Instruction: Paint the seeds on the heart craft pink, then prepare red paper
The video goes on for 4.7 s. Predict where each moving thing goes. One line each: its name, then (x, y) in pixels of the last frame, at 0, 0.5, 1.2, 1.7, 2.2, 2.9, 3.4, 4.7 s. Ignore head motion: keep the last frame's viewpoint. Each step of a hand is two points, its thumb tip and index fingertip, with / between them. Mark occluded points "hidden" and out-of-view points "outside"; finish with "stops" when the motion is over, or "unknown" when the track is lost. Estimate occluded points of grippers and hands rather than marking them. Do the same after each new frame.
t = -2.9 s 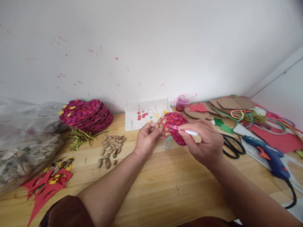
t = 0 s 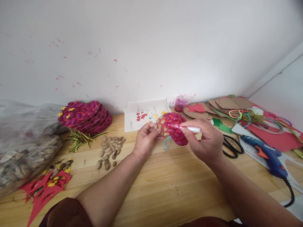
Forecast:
white-handled paintbrush: (184, 128) (183, 129) (181, 132) (181, 132) (182, 130) (184, 127) (181, 130) (198, 114)
right hand: (183, 128)/(182, 127) (181, 129)/(181, 128) (179, 132)/(178, 132) (179, 133)/(177, 133) (182, 129)/(180, 130) (184, 126)/(183, 126) (181, 130)/(180, 130) (197, 113)/(196, 112)

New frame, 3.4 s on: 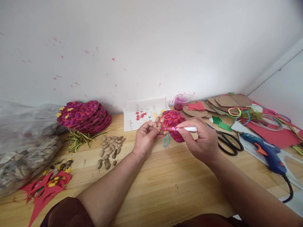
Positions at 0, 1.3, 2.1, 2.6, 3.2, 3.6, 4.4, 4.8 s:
white-handled paintbrush: (180, 129) (197, 112) (184, 95) (185, 94) (189, 124) (181, 128) stops
right hand: (181, 128)/(179, 128) (197, 111)/(196, 110) (180, 96)/(181, 98) (183, 94)/(184, 95) (190, 120)/(189, 120) (180, 127)/(179, 126) stops

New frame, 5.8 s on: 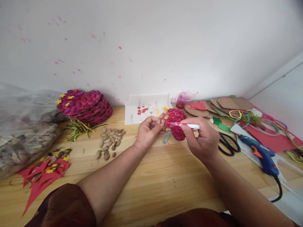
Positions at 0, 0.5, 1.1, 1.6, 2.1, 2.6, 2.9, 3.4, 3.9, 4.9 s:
white-handled paintbrush: (185, 125) (184, 126) (183, 126) (180, 129) (180, 130) (178, 130) (178, 130) (180, 129) (179, 130) (183, 127)
right hand: (182, 125)/(182, 124) (182, 125)/(181, 124) (181, 126)/(180, 126) (178, 129)/(176, 129) (177, 130)/(175, 130) (176, 131)/(175, 132) (175, 131)/(174, 131) (176, 130)/(176, 129) (178, 131)/(176, 132) (182, 127)/(180, 127)

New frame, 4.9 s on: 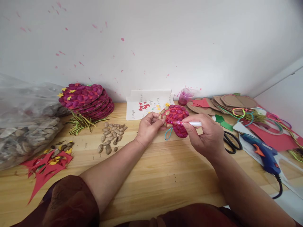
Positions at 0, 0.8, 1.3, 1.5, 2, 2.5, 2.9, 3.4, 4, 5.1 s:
right hand: (185, 123)/(183, 123) (187, 122)/(185, 122) (184, 123)/(183, 122) (187, 121)/(185, 121) stops

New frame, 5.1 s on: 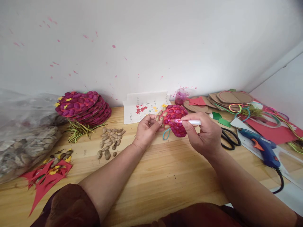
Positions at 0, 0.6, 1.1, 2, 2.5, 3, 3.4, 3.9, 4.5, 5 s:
pink seed-covered heart craft: (174, 119) (175, 118) (175, 118) (174, 118) (173, 119) (174, 120) (176, 118) (167, 110) (157, 115) (155, 112)
white-handled paintbrush: (185, 121) (186, 121) (184, 122) (183, 123) (182, 124) (186, 122) (201, 116) (210, 111) (206, 112) (206, 111)
left hand: (165, 121)/(159, 121) (166, 120)/(159, 120) (167, 120)/(159, 121) (166, 120)/(158, 120) (166, 120)/(158, 120) (166, 119)/(159, 120) (166, 120)/(158, 119) (157, 116)/(153, 119) (145, 122)/(141, 125) (140, 122)/(145, 123)
right hand: (184, 122)/(182, 121) (185, 121)/(184, 121) (183, 122)/(182, 122) (182, 123)/(181, 124) (181, 124)/(180, 124) (185, 122)/(183, 122) (199, 117)/(197, 116) (212, 109)/(208, 108) (211, 110)/(206, 110) (208, 108)/(205, 108)

